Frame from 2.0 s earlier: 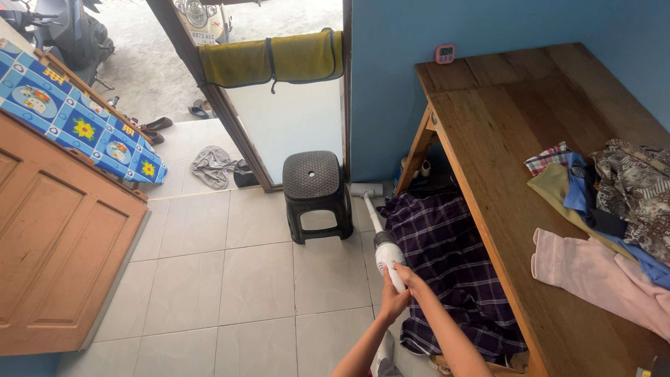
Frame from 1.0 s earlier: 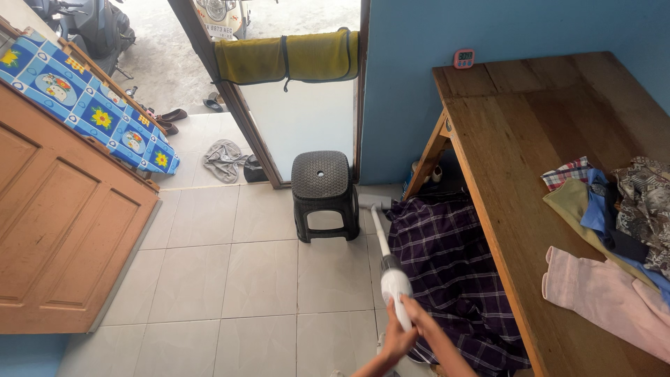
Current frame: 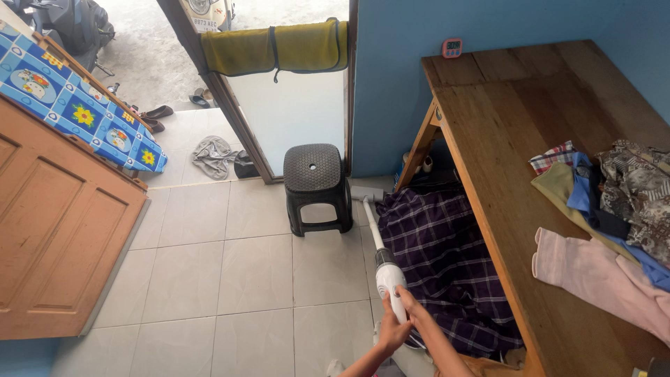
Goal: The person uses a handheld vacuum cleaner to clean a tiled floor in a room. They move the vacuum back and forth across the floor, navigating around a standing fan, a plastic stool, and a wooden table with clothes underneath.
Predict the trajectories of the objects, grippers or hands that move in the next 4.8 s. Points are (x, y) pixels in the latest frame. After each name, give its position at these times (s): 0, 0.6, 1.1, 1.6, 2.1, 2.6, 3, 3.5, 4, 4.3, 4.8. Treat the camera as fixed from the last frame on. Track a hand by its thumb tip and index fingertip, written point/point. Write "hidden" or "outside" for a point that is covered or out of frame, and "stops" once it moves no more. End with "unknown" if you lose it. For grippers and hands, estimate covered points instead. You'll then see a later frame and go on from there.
white handheld stick vacuum cleaner: (387, 267) (373, 310) (389, 353) outside outside outside outside outside outside outside outside
left hand: (413, 319)/(384, 289) (395, 375)/(368, 337) outside/(381, 376) outside outside outside outside outside outside outside outside
right hand: (393, 286)/(386, 292) (376, 337)/(370, 342) outside outside outside outside outside outside outside outside outside

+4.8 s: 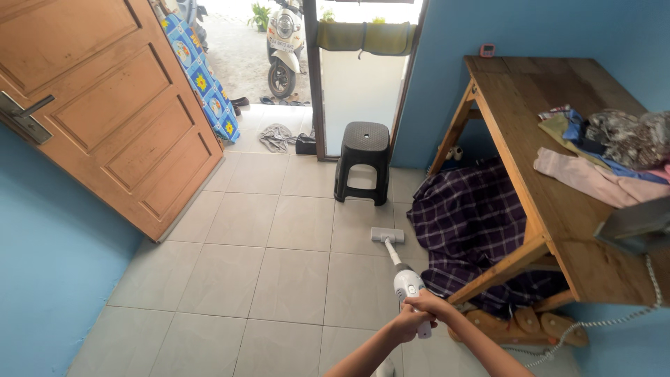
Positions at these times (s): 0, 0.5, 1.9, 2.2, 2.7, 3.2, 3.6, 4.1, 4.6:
white handheld stick vacuum cleaner: (406, 275) (404, 245) (361, 239) (362, 230) (357, 278) (355, 313) (347, 277) (328, 219) (320, 230)
left hand: (436, 313)/(431, 302) (437, 275)/(432, 269) (386, 265)/(385, 258) (387, 254)/(383, 247) (381, 311)/(371, 302) (391, 355)/(372, 341) (380, 312)/(361, 303) (356, 240)/(341, 239) (346, 254)/(332, 252)
right hand: (403, 298)/(414, 296) (400, 266)/(408, 266) (357, 258)/(366, 258) (359, 248)/(369, 246) (354, 299)/(359, 301) (358, 341)/(364, 340) (350, 303)/(357, 303) (328, 234)/(336, 236) (319, 248)/(328, 248)

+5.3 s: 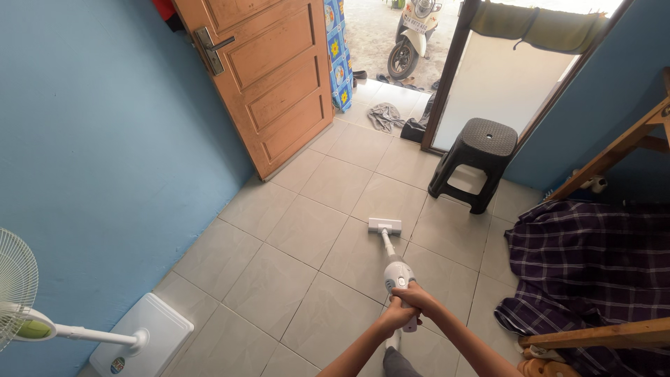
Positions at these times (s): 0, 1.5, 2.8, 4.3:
white handheld stick vacuum cleaner: (396, 268) (354, 188) (322, 189) (279, 212)
left hand: (419, 310)/(407, 299) (372, 214)/(362, 211) (334, 216)/(320, 209) (283, 244)/(280, 239)
right hand: (393, 290)/(398, 292) (346, 200)/(354, 206) (312, 199)/(323, 207) (268, 230)/(277, 235)

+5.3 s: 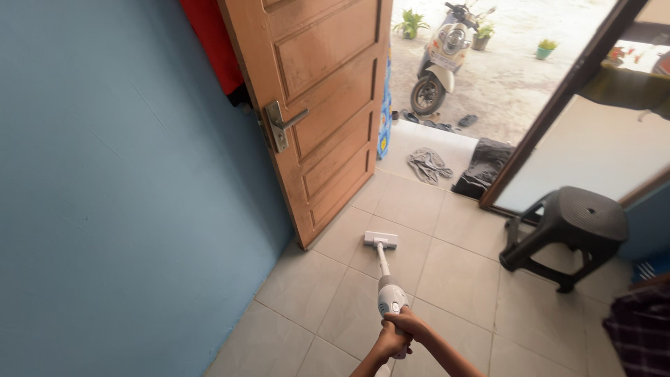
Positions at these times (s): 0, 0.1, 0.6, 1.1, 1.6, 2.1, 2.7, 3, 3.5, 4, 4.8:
white handheld stick vacuum cleaner: (389, 289) (389, 273) (380, 249) (338, 289) (315, 297) (323, 253) (322, 224) (297, 225) (282, 223) (310, 200) (279, 216)
left hand: (409, 333)/(403, 325) (408, 312)/(403, 307) (395, 282)/(384, 281) (347, 333)/(333, 325) (320, 341)/(305, 325) (323, 291)/(318, 281) (322, 255)/(315, 246) (294, 259)/(286, 245) (273, 258)/(268, 248) (307, 232)/(301, 224) (260, 243)/(262, 242)
right hand: (383, 314)/(386, 315) (381, 296)/(388, 297) (370, 265)/(375, 270) (326, 312)/(329, 319) (303, 316)/(305, 327) (311, 261)/(311, 275) (311, 229)/(313, 243) (283, 229)/(283, 240) (267, 229)/(265, 242) (297, 202)/(296, 217) (267, 225)/(262, 236)

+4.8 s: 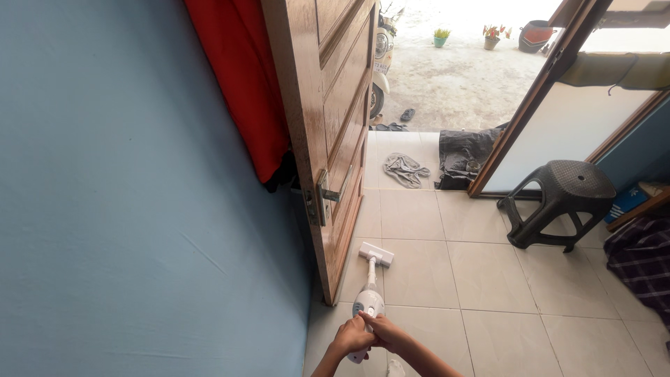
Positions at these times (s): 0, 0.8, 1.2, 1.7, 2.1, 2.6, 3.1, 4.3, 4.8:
white handheld stick vacuum cleaner: (370, 295) (379, 271) (384, 265) (370, 313) (379, 304) (415, 266) (419, 295) (414, 272) (403, 311)
left hand: (373, 340)/(366, 336) (387, 307)/(379, 305) (390, 300)/(381, 295) (373, 358)/(362, 353) (384, 347)/(377, 344) (433, 288)/(433, 288) (438, 320)/(439, 326) (427, 299)/(431, 304) (411, 348)/(414, 352)
right hand: (360, 310)/(356, 325) (373, 283)/(369, 294) (376, 275)/(373, 288) (361, 330)/(355, 342) (371, 321)/(368, 332) (414, 277)/(415, 289) (430, 305)/(426, 326) (417, 283)/(418, 301) (405, 330)/(402, 347)

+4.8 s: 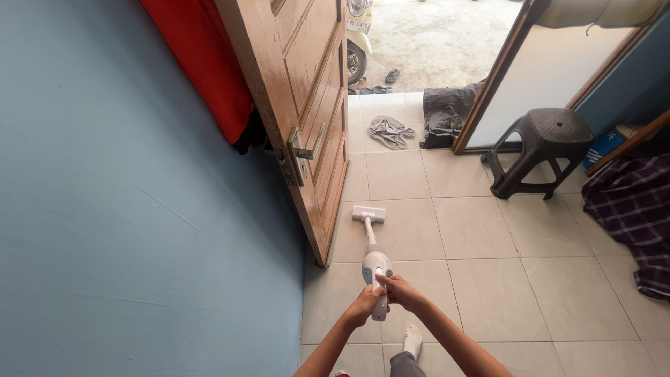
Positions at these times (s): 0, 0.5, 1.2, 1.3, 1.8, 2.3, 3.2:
white handheld stick vacuum cleaner: (376, 258) (358, 285) (394, 227) (399, 225) (415, 262) (440, 312) outside
left hand: (383, 289)/(387, 292) (361, 319)/(365, 324) (409, 247)/(414, 252) (414, 244)/(418, 249) (430, 287)/(433, 289) (460, 341)/(464, 343) outside
right hand: (377, 273)/(376, 289) (358, 301)/(358, 320) (397, 236)/(400, 252) (402, 233)/(406, 249) (419, 275)/(423, 293) (446, 330)/(448, 346) outside

